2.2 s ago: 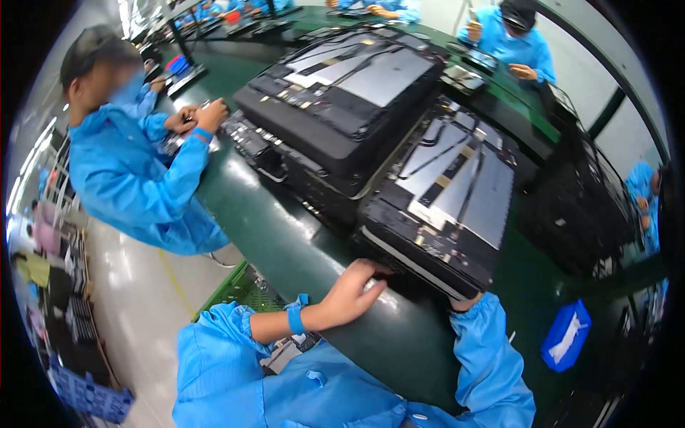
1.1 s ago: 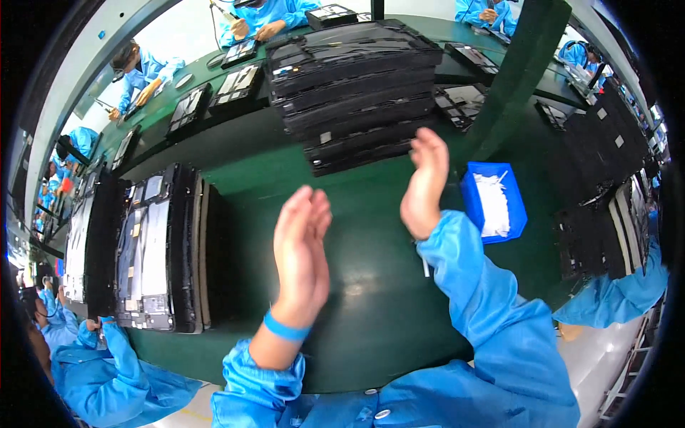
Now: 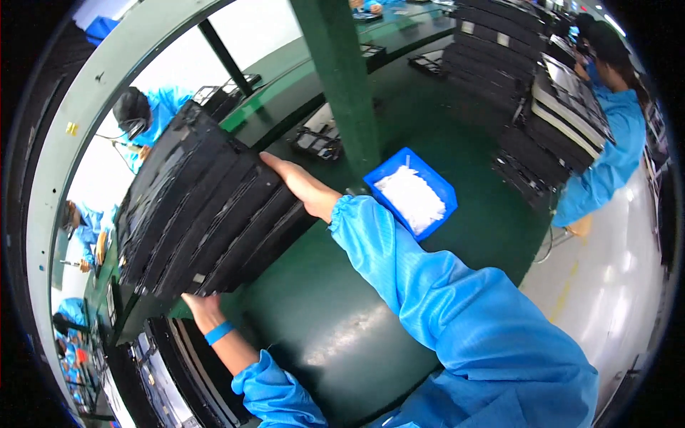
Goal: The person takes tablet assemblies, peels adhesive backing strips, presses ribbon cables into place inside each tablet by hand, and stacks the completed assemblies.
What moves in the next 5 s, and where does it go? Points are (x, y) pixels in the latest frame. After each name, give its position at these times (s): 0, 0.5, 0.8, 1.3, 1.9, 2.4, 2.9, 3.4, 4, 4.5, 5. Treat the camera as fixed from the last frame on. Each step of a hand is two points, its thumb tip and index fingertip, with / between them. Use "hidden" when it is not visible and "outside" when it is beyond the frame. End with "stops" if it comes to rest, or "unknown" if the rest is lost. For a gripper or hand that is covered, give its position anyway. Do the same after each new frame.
tall stack of tablet assemblies with black foam: (209, 209) (308, 204) (532, 229) (569, 233) (553, 218) (521, 191) (484, 161) (467, 133) (461, 151) stops
blue bin of white backing strips: (411, 194) (411, 194) (411, 194) (411, 194) (411, 203) (358, 248) (358, 248) (358, 248) (384, 224) (377, 222) (377, 222)
tablet assembly with ribbon cables: (319, 134) (319, 134) (319, 134) (319, 134) (319, 134) (319, 134) (319, 134) (319, 134) (319, 134) (263, 183) (282, 195)
left hand: (173, 269)/(188, 250) (200, 298)/(221, 273) (398, 272)/(422, 256) (500, 193)/(515, 201) (389, 222)/(371, 185) (356, 286)/(328, 246) (470, 232)/(439, 222) (469, 185)/(437, 190) (378, 261)/(349, 239) (350, 332)/(340, 312) (370, 338)/(369, 325)
right hand: (265, 155)/(249, 178) (463, 188)/(413, 187) (594, 281)/(579, 267) (596, 305)/(585, 281) (575, 309)/(566, 289) (532, 299)/(537, 267) (502, 264)/(521, 234) (506, 213)/(516, 195) (409, 224)/(402, 187) (250, 175)/(245, 168) (257, 190)/(269, 180)

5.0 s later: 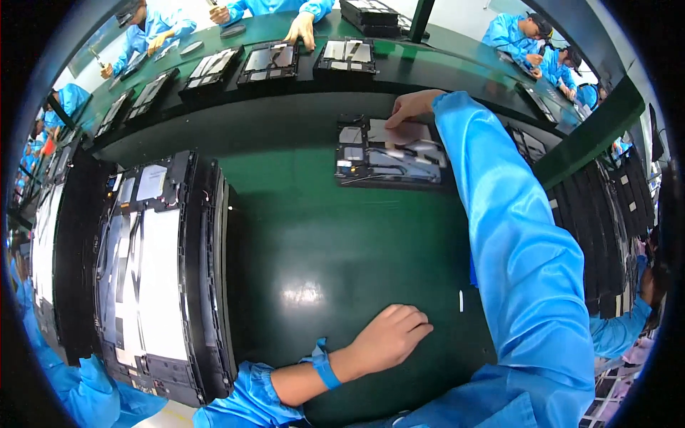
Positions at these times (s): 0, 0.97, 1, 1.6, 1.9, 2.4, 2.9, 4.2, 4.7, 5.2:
tablet assembly with ribbon cables: (394, 152) (379, 306) (378, 309) (395, 319) (395, 319) (387, 312) (393, 322) (388, 317) (394, 306) (379, 322)
left hand: (421, 340)/(432, 328) (331, 341)/(322, 314) (330, 345)/(320, 318) (353, 375)/(339, 340) (384, 342)/(379, 326) (376, 387)/(387, 388) (394, 366)/(399, 361) (381, 329)/(381, 321) (412, 372)/(421, 368) (408, 403)/(414, 402)
right hand: (387, 129)/(398, 130) (457, 320)/(457, 299) (463, 322)/(463, 304) (478, 309)/(485, 307) (510, 260)/(514, 244) (404, 383)/(405, 366) (498, 284)/(505, 281) (417, 358)/(424, 339) (423, 364)/(423, 355) (424, 370)/(428, 367)

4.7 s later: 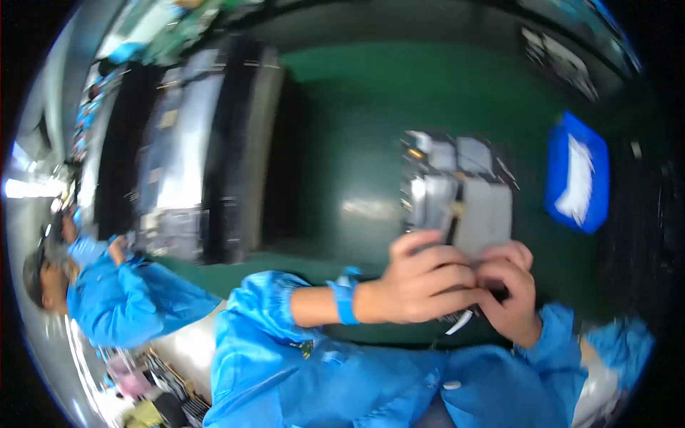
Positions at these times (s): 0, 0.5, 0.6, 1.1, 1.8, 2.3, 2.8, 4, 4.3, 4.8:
tablet assembly with ribbon cables: (460, 214) (439, 228) (445, 226) (442, 231) (443, 231) (446, 231) (446, 231) (465, 130) (214, 123) (200, 139)
left hand: (462, 294)/(472, 292) (448, 332)/(454, 332) (449, 334)/(458, 334) (457, 259)/(460, 255) (457, 256)/(458, 254) (454, 254)/(459, 255) (454, 253)/(462, 254) (422, 195)/(427, 156) (438, 198)/(449, 176) (435, 202)/(439, 180)
right hand: (477, 289)/(479, 278) (475, 296)/(481, 294) (511, 264)/(516, 267) (474, 320)/(477, 308) (468, 320)/(470, 310) (468, 319)/(471, 309) (465, 321)/(467, 311) (549, 147)/(519, 95) (226, 65)/(233, 44) outside

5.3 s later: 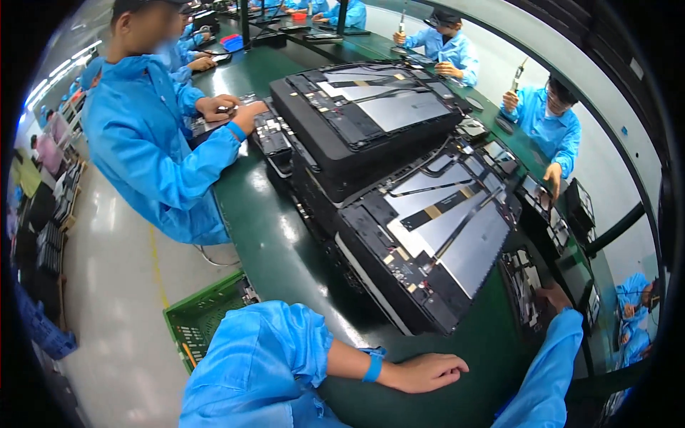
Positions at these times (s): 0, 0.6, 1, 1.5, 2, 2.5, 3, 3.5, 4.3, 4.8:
tablet assembly with ribbon cables: (524, 289) (546, 293) (478, 371) (447, 381) (450, 374) (449, 382) (444, 378) (447, 376) (445, 374) (453, 372)
left hand: (458, 377)/(466, 369) (451, 373)/(463, 364) (434, 388)/(451, 349) (431, 395)/(442, 384) (401, 409)/(399, 413) (436, 393)/(442, 388) (437, 383)/(439, 375) (437, 387)/(440, 379) (436, 378)/(449, 372) (424, 405)/(437, 398)
right hand: (538, 292)/(544, 287) (566, 300)/(571, 285) (483, 398)/(497, 384) (454, 419)/(469, 405) (423, 413)/(429, 416) (526, 420)/(532, 417) (471, 415)/(478, 406) outside/(412, 417) (420, 418)/(430, 420) (419, 419)/(428, 422)

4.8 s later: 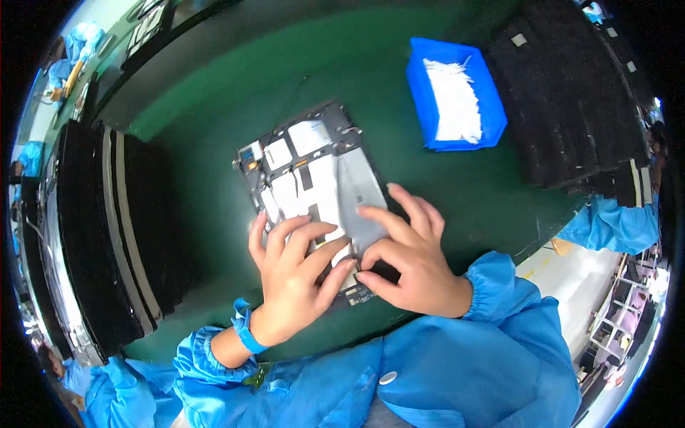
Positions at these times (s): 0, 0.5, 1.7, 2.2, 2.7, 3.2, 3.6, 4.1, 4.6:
tablet assembly with ribbon cables: (316, 198) (321, 196) (323, 217) (318, 220) (319, 220) (326, 220) (324, 220) (321, 219) (310, 217)
left hand: (344, 263)/(340, 242) (340, 297)/(345, 297) (354, 238)/(340, 235) (351, 236)/(335, 233) (351, 237)/(334, 237) (355, 238)/(337, 235) (353, 237)/(334, 236) (351, 235)/(333, 235) (296, 257)/(254, 217)
right hand: (367, 275)/(378, 266) (360, 281)/(358, 274) (463, 146)/(456, 126) (387, 286)/(376, 276) (390, 288)/(378, 276) (391, 287)/(382, 275) (390, 286)/(380, 277) (378, 309)/(379, 287) (382, 220)/(396, 163)

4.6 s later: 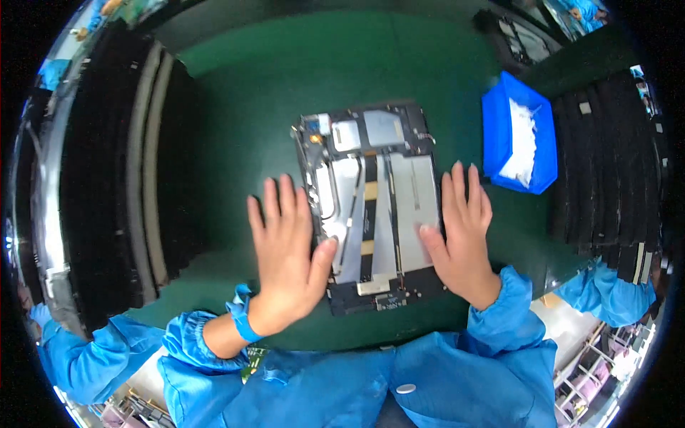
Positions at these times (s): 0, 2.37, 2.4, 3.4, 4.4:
tablet assembly with ribbon cables: (371, 209) (69, 193) (69, 193) (69, 193) hidden
tablet assembly with ribbon cables: (519, 41) (464, 58) (461, 57) (396, 151) (408, 194)
left hand: (333, 243)/(299, 190) (329, 223)/(323, 188) (327, 223)/(322, 188) (373, 260)/(316, 181) (370, 288)/(373, 297)
right hand: (424, 228)/(451, 178) (478, 32)/(469, 25) (477, 34)/(466, 27) (447, 115)/(427, 99) (390, 282)/(394, 269)

